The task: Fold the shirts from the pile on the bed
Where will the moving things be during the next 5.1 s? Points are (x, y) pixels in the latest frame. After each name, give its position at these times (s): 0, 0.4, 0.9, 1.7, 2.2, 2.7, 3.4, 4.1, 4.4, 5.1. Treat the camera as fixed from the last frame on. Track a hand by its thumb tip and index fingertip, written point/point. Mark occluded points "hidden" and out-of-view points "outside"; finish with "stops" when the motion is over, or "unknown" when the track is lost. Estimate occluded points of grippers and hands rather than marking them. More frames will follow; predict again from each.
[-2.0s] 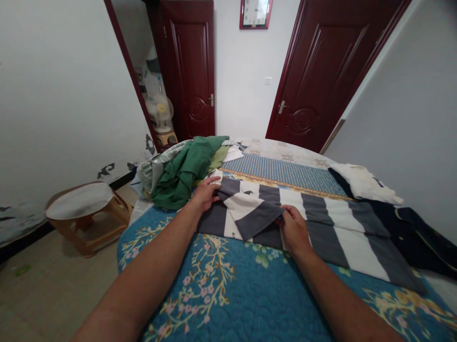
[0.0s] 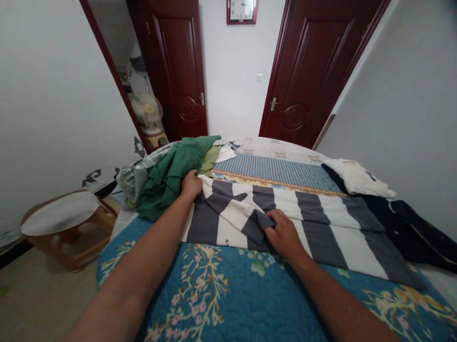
left hand: (201, 182)/(200, 173) (225, 223)/(234, 216) (215, 212)/(218, 215) (208, 184)/(210, 186) (209, 189)/(211, 186) (209, 188)/(211, 187) (216, 205)/(218, 203) (207, 206)/(212, 207) (220, 205)/(229, 204) (223, 199)/(225, 189)
right hand: (267, 223)/(265, 222) (272, 216)/(266, 216) (271, 223)/(267, 222) (254, 193)/(255, 192) (256, 191)/(256, 189) (260, 197)/(261, 188) (250, 210)/(254, 208) (266, 217)/(268, 222) (262, 210)/(261, 202) (267, 215)/(263, 207)

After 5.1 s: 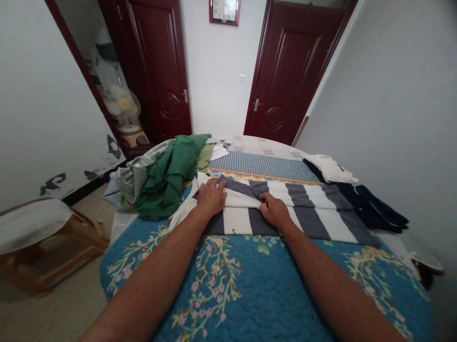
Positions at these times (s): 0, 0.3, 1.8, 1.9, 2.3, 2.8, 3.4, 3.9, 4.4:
left hand: (224, 193)/(224, 184) (222, 193)/(209, 184) (224, 188)/(211, 178) unknown
right hand: (264, 204)/(260, 197) (264, 204)/(260, 198) (309, 187)/(316, 185) (311, 187)/(319, 185) (318, 188)/(321, 189) (307, 185)/(303, 182) (255, 197)/(256, 187) (277, 187)/(281, 182) (313, 187)/(318, 185)

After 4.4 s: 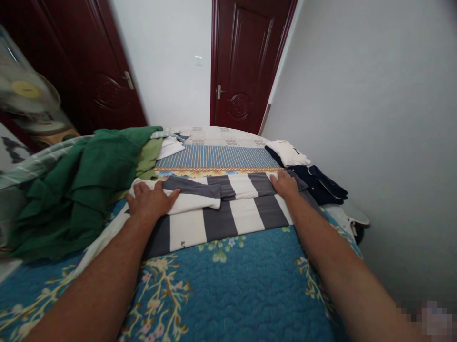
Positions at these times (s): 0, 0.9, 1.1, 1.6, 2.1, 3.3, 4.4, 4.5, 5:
left hand: (178, 190)/(160, 183) (215, 208)/(209, 188) (215, 208)/(209, 188) (215, 208)/(209, 189) (215, 208)/(209, 189) (215, 208)/(214, 193) stops
right hand: (273, 175)/(278, 173) (247, 196)/(250, 184) (281, 190)/(282, 185) (303, 185)/(303, 182) (309, 178)/(308, 177) (275, 191)/(271, 188) (267, 188)/(264, 183) (268, 188)/(266, 184) (265, 187)/(264, 181)

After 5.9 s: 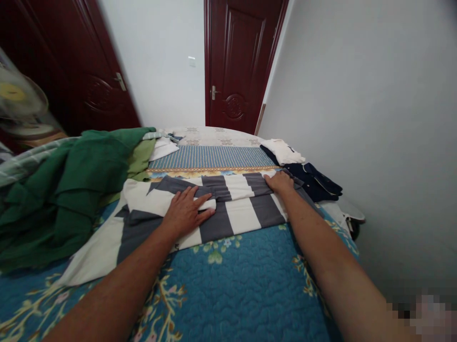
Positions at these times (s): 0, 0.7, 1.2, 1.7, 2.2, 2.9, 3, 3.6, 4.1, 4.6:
left hand: (213, 209)/(211, 194) (212, 208)/(205, 189) stops
right hand: (266, 174)/(277, 174) (232, 197)/(233, 186) (303, 184)/(305, 183) (303, 184)/(298, 184) (298, 182)/(295, 181) (296, 185)/(298, 187) (296, 184)/(297, 185) (300, 181)/(298, 176) (297, 182)/(290, 179) (274, 188)/(274, 187)

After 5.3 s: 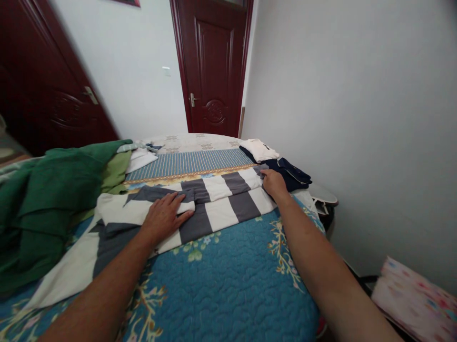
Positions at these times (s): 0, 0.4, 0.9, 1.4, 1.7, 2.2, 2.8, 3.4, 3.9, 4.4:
grey and white striped shirt: (198, 205) (197, 207) (190, 210) (180, 213) (181, 214) (178, 214) stops
left hand: (190, 210)/(185, 195) (191, 211)/(185, 196) (192, 212)/(186, 196) (192, 212)/(186, 197) (192, 212)/(186, 197) (192, 213)/(186, 197) (192, 213)/(190, 196) (210, 223)/(209, 202) (215, 229)/(216, 224) (211, 219)/(215, 215)
right hand: (266, 177)/(260, 172) (220, 198)/(217, 196) (223, 194)/(217, 191) (211, 194)/(207, 191) (234, 188)/(229, 176) (215, 174)/(207, 167) (208, 200)/(205, 192) (219, 200)/(210, 193) (243, 190)/(237, 184) (230, 195)/(227, 186)

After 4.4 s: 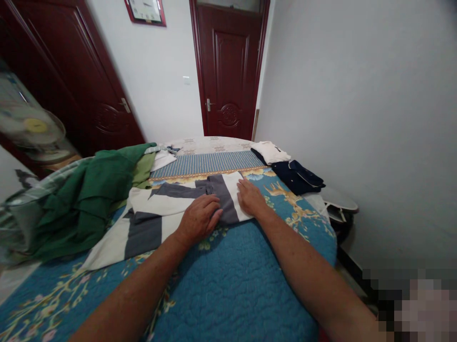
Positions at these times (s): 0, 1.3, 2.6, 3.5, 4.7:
left hand: (219, 214)/(223, 211) (215, 193)/(218, 189) (233, 212)/(220, 193) (212, 221)/(212, 215) (193, 208)/(196, 203)
right hand: (239, 194)/(236, 185) (231, 198)/(232, 188) (233, 183)/(236, 180) (247, 192)/(250, 190) (239, 185)/(238, 185)

